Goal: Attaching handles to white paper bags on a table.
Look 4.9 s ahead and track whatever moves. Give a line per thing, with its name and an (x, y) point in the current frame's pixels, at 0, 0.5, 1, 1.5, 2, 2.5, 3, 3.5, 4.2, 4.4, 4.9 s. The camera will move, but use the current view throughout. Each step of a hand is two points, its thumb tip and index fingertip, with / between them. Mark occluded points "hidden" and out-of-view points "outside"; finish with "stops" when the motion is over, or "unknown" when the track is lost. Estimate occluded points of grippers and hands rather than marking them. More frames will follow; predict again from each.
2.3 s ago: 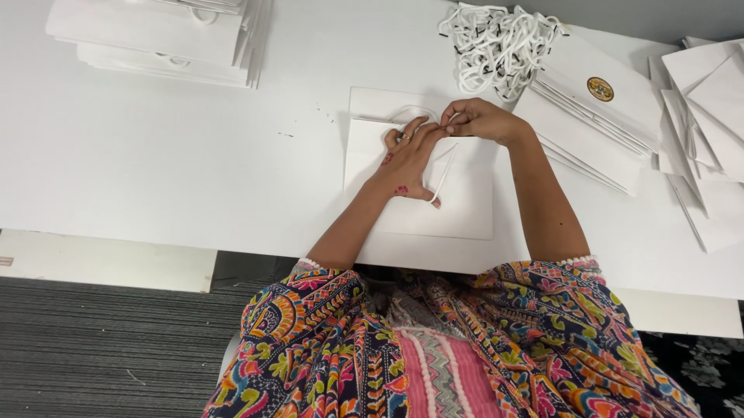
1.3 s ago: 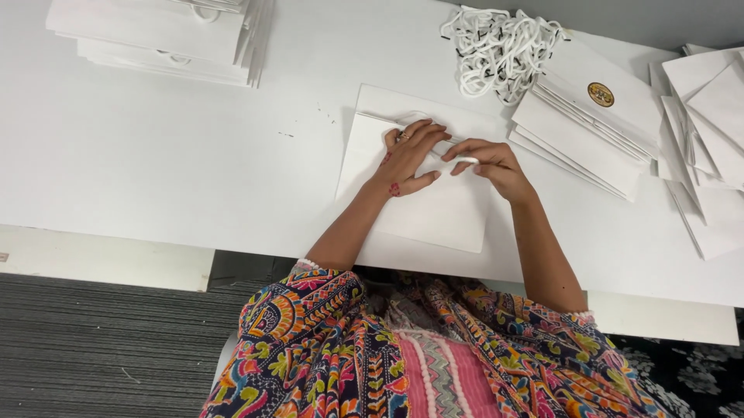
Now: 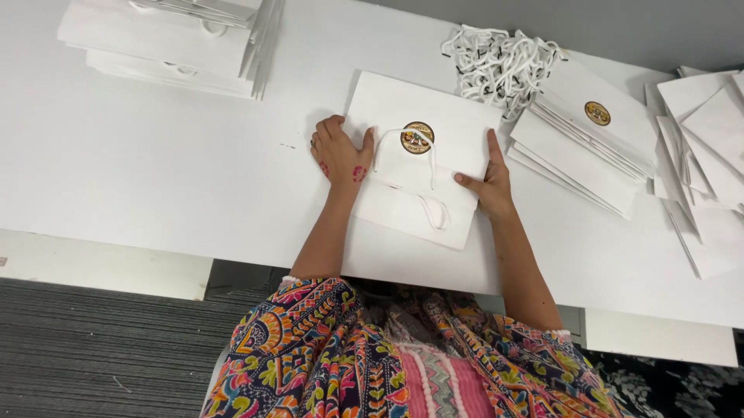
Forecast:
white paper bag with round logo: (416, 159) (396, 88) (384, 69) (177, 24) outside stops
white paper bag with round logo: (588, 128) (588, 128) (588, 128) (588, 128) (588, 128) (588, 128) (593, 133) (589, 131) (601, 126) (629, 106) (546, 110)
white cord handle: (435, 217) (420, 166) (397, 143) (211, 62) (179, 13) stops
left hand: (372, 133)/(340, 121) (333, 119)/(280, 129) (363, 121)/(350, 109) (177, 63)/(163, 70) (223, 67)/(240, 73) (330, 96)/(327, 101) (387, 116)/(382, 115) (386, 115)/(382, 114) (389, 116)/(387, 116) (389, 116)/(389, 115) (384, 112)/(385, 115)
right hand: (454, 176)/(488, 131) (450, 131)/(480, 106) (453, 125)/(472, 108) (435, 134)/(450, 115) (433, 141)/(439, 122) (438, 137)/(441, 121) (560, 130)/(596, 107) (588, 140)/(594, 137) (657, 131)/(651, 126) (666, 129)/(662, 132) (590, 120)/(578, 108)

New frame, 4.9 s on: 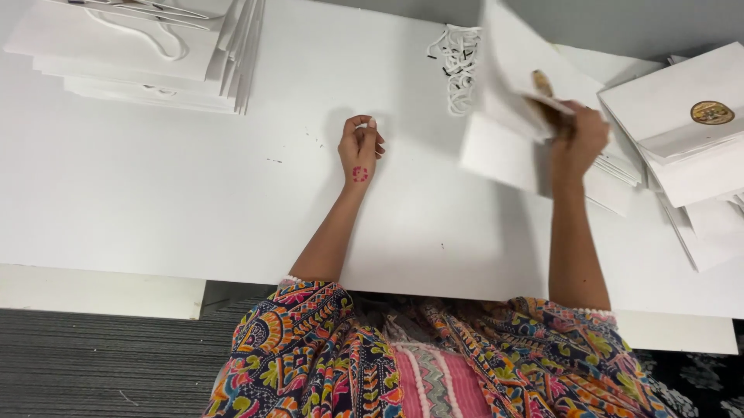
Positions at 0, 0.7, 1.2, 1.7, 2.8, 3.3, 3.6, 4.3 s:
white paper bag with round logo: (532, 107) (409, 176) (416, 178) (416, 178) (414, 176) (414, 170) stops
white cord handle: hidden hidden (462, 92) (500, 50) (453, 129) (458, 140) (452, 145) (446, 151)
left hand: (372, 119)/(374, 122) (386, 214)/(399, 166) (389, 216)/(402, 183) (389, 211)/(399, 188) (389, 209)/(396, 187) (385, 200)/(392, 184) (388, 198)/(393, 182) (390, 192)/(390, 180)
right hand: (577, 114)/(564, 103) (414, 195)/(417, 181) (449, 105)/(458, 104) (502, 61)/(498, 51) (417, 165)/(417, 147) (416, 158)/(417, 156) (407, 169)/(409, 164) (398, 177)/(395, 174)

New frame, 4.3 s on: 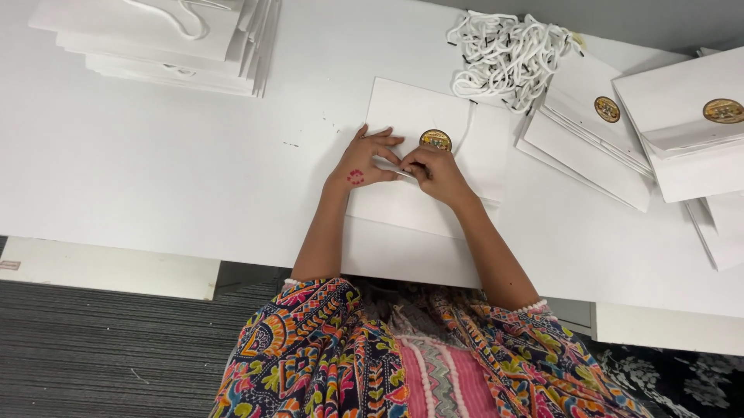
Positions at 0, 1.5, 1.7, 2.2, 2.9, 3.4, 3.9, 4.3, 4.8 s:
white cord handle: (460, 143) (460, 143) (459, 144) (458, 149) (446, 184) (474, 127) (456, 129) (438, 121) (436, 134)
left hand: (399, 183)/(400, 170) (398, 170)/(396, 167) (398, 170)/(396, 168) (396, 167)/(396, 166) (391, 171)/(394, 167) (385, 176)/(393, 174) (436, 197)/(430, 187) (446, 209)/(451, 180) (444, 213)/(448, 176)
right hand: (408, 168)/(405, 165) (397, 182)/(410, 169) (405, 173)/(412, 170) (421, 173)/(419, 163) (445, 195)/(452, 182) (520, 111)/(508, 113) (480, 124)/(470, 109) (472, 139)/(462, 126) (472, 158)/(470, 158)

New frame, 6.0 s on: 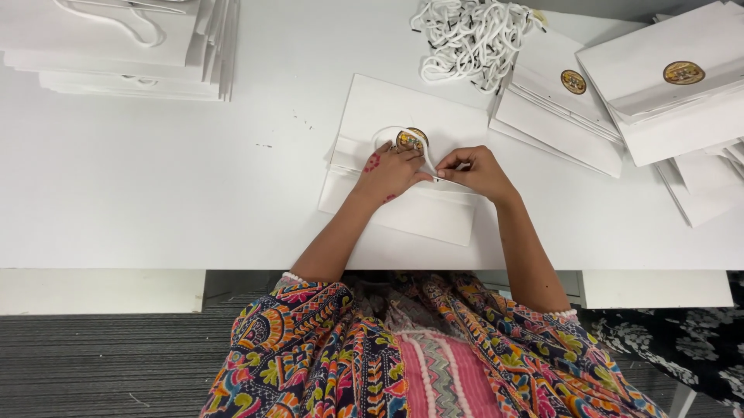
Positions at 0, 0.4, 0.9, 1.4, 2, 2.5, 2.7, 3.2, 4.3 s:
white paper bag with round logo: (406, 160) (405, 158) (401, 153) (399, 154) (399, 153) (400, 154) (401, 155) (401, 155) (409, 185)
left hand: (431, 181)/(419, 163) (433, 175)/(417, 161) (430, 161)/(408, 163) (429, 159)/(406, 163) (430, 164)/(406, 163) (431, 168)/(407, 165) (429, 170)/(407, 168) (419, 187)/(405, 169) (395, 147)/(390, 133)
right hand: (440, 174)/(439, 171) (443, 170)/(441, 170) (439, 172)/(437, 160) (433, 168)/(436, 166) (440, 159)/(440, 152) (424, 152)/(427, 157) (429, 137)/(427, 144) (442, 131)/(437, 138) (432, 168)/(426, 151)

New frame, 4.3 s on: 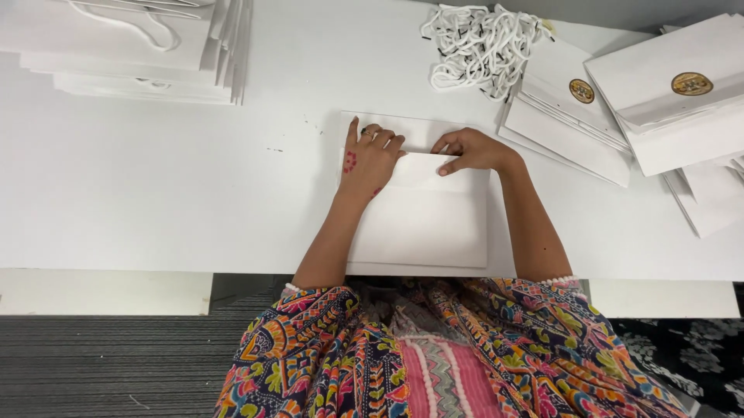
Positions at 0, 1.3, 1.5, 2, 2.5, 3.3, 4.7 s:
white cord handle: hidden (480, 85) (499, 92) (465, 116) (442, 139) (416, 172) (402, 178)
left hand: (403, 153)/(399, 140) (407, 168)/(388, 138) (405, 168)/(387, 139) (406, 168)/(387, 132) (404, 172)/(388, 143) (390, 161)/(388, 140) (375, 155)/(379, 146)
right hand: (439, 175)/(434, 159) (475, 95)/(477, 85) (500, 95)/(503, 89) (472, 116)/(466, 114) (432, 139)/(427, 146) (399, 179)/(406, 165) (399, 155)/(391, 149)

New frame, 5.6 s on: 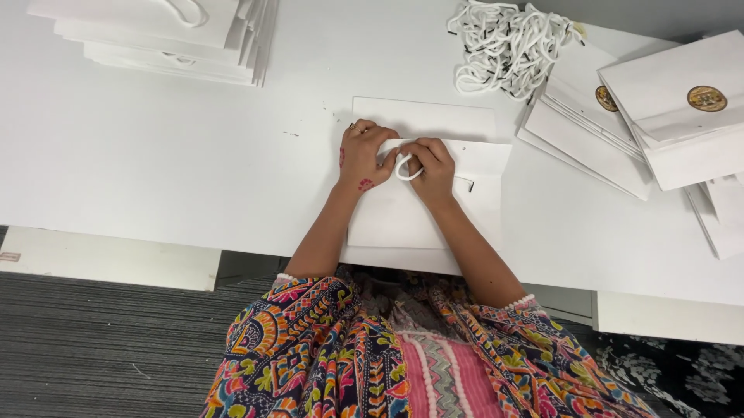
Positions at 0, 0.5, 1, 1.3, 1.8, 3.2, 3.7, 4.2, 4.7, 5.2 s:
right hand: (415, 155)/(406, 147) (409, 151)/(409, 130) (413, 151)/(413, 131) (413, 151)/(409, 137) (418, 157)/(407, 137) (409, 142)/(410, 141) (408, 140)/(407, 142) (416, 126)/(410, 122) (388, 177)/(402, 169) (405, 192)/(413, 188)

